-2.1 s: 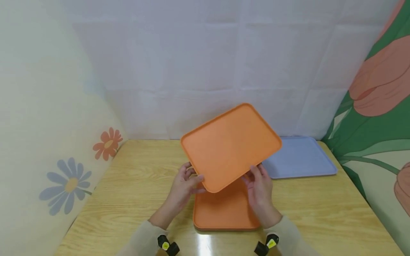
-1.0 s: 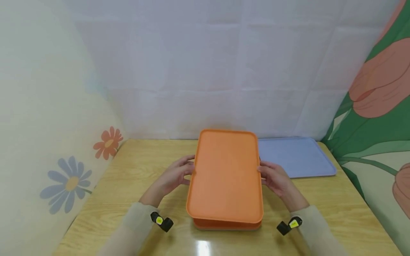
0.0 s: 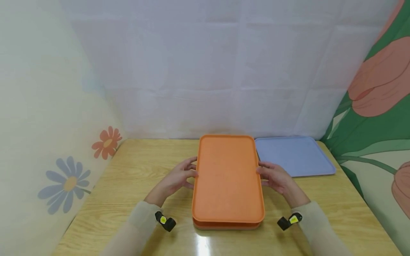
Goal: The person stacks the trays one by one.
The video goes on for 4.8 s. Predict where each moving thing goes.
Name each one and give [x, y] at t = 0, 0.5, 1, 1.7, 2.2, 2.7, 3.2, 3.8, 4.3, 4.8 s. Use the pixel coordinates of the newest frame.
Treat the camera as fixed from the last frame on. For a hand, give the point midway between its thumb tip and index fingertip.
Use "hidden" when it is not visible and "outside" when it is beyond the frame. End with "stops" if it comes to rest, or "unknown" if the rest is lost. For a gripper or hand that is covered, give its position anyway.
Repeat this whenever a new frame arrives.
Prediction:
orange tray: [228, 177] [228, 180] [227, 181] [227, 182] [226, 184] [226, 185] stops
left hand: [186, 164] [186, 167] [186, 169] [187, 170] [186, 171] [186, 173] stops
right hand: [243, 164] [241, 167] [240, 169] [240, 170] [238, 172] [238, 173] [237, 173] [253, 170] [270, 167] [284, 161]

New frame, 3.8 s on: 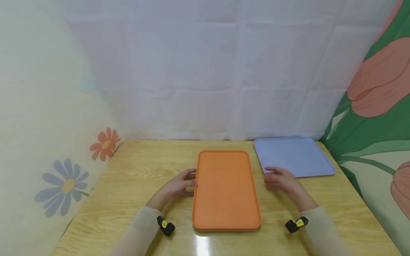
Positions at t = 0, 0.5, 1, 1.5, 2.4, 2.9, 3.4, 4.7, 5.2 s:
right hand: [252, 171] [270, 168] [284, 161] [295, 158] [305, 160] [308, 161] [314, 165] [317, 167] unknown

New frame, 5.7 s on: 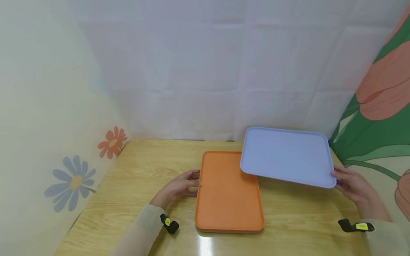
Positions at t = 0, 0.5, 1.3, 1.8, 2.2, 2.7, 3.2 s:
light blue tray: [287, 156] [275, 160] [256, 164] [247, 165] [242, 165] [241, 163] [237, 152]
left hand: [189, 176] [188, 175] [188, 166] [189, 164] [187, 165] [187, 165] [183, 160]
right hand: [315, 168] [303, 170] [285, 172] [275, 170] [271, 169] [272, 166] [273, 163]

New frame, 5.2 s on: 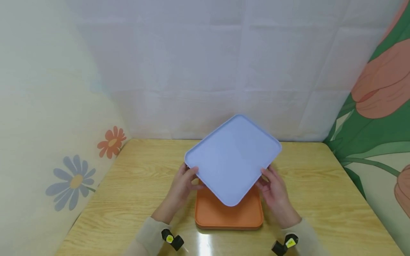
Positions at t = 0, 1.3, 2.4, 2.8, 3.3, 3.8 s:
light blue tray: [233, 159] [233, 182] [232, 181] [231, 180] stops

